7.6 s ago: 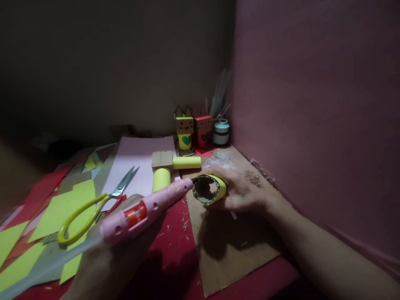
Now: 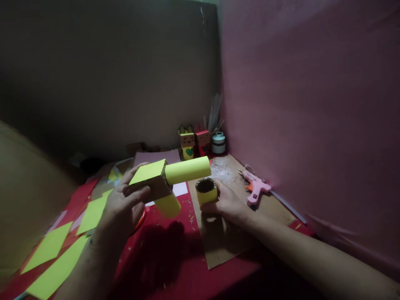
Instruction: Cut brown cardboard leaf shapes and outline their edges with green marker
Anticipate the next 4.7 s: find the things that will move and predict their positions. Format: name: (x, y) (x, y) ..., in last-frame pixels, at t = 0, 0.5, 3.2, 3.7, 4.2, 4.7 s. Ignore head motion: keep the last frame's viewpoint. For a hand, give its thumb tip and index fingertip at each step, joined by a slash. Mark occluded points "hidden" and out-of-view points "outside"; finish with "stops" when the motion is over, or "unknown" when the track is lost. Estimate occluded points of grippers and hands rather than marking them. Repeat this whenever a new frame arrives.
short yellow cardboard tube: (207, 192) (207, 195) (211, 199) (212, 200) (212, 200) (208, 205)
yellow cardboard box with attached tubes: (166, 178) (177, 182) (197, 170) stops
left hand: (153, 183)/(147, 165) (168, 192)/(160, 170) (183, 170)/(188, 155) (188, 186)/(184, 160) (184, 181)/(181, 171) (192, 178)/(189, 170)
right hand: (201, 211)/(203, 188) (202, 208)/(201, 181) (206, 210)/(208, 184) (219, 210)/(218, 191) (218, 205)/(216, 171) (218, 205)/(213, 175)

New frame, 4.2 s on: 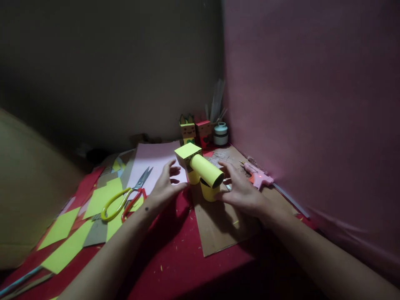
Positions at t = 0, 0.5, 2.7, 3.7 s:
left hand: (182, 172)/(179, 162) (190, 169)/(188, 161) (216, 191)/(208, 175) (211, 183)/(210, 177)
right hand: (215, 197)/(215, 162) (216, 196)/(211, 167) (219, 188)/(195, 177) (203, 192)/(196, 183)

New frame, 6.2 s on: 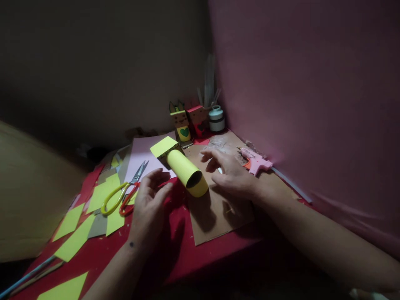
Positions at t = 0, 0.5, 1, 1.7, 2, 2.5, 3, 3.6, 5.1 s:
yellow cardboard box with attached tubes: (173, 155) (179, 153) (184, 153) (185, 153) (185, 154) (188, 153) (188, 152) (177, 159) (180, 154)
left hand: (173, 182)/(166, 171) (188, 181)/(183, 165) (185, 182)/(183, 167) (181, 162)/(179, 156) (194, 162)/(195, 158) (195, 163)/(194, 161) (195, 163)/(194, 160) (175, 180)/(205, 173) (191, 182)/(201, 172)
right hand: (216, 174)/(199, 154) (204, 187)/(187, 164) (206, 187)/(192, 155) (200, 167)/(193, 150) (198, 181)/(192, 159) (195, 196)/(190, 177) (196, 195)/(189, 178) (194, 197)/(188, 180) (185, 191)/(183, 173)

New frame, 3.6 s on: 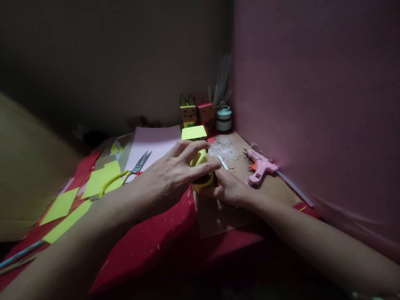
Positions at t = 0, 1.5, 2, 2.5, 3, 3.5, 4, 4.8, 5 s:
left hand: (188, 172)/(220, 167) (202, 175)/(215, 166) (200, 175)/(214, 166) (206, 182)/(217, 156) (197, 183)/(215, 159) (170, 184)/(180, 165) (206, 189)/(200, 173) (210, 184)/(201, 169) (209, 185)/(200, 168)
right hand: (201, 191)/(197, 173) (192, 184)/(191, 166) (195, 189)/(193, 174) (195, 189)/(191, 168) (197, 191)/(190, 169) (216, 175)/(213, 162) (209, 192)/(186, 165) (217, 189)/(185, 163) (217, 187)/(199, 150)

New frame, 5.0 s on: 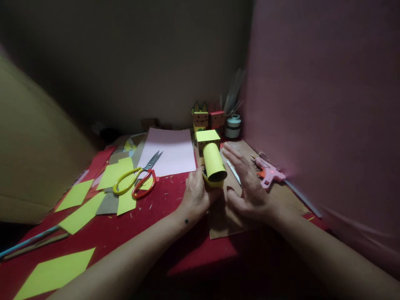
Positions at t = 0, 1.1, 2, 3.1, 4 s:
left hand: (220, 186)/(212, 170) (224, 184)/(216, 168) (222, 186)/(219, 166) (222, 191)/(216, 165) (218, 196)/(214, 172)
right hand: (230, 188)/(219, 151) (228, 191)/(221, 156) (228, 189)/(212, 165) (228, 189)/(215, 159) (237, 174)/(236, 147)

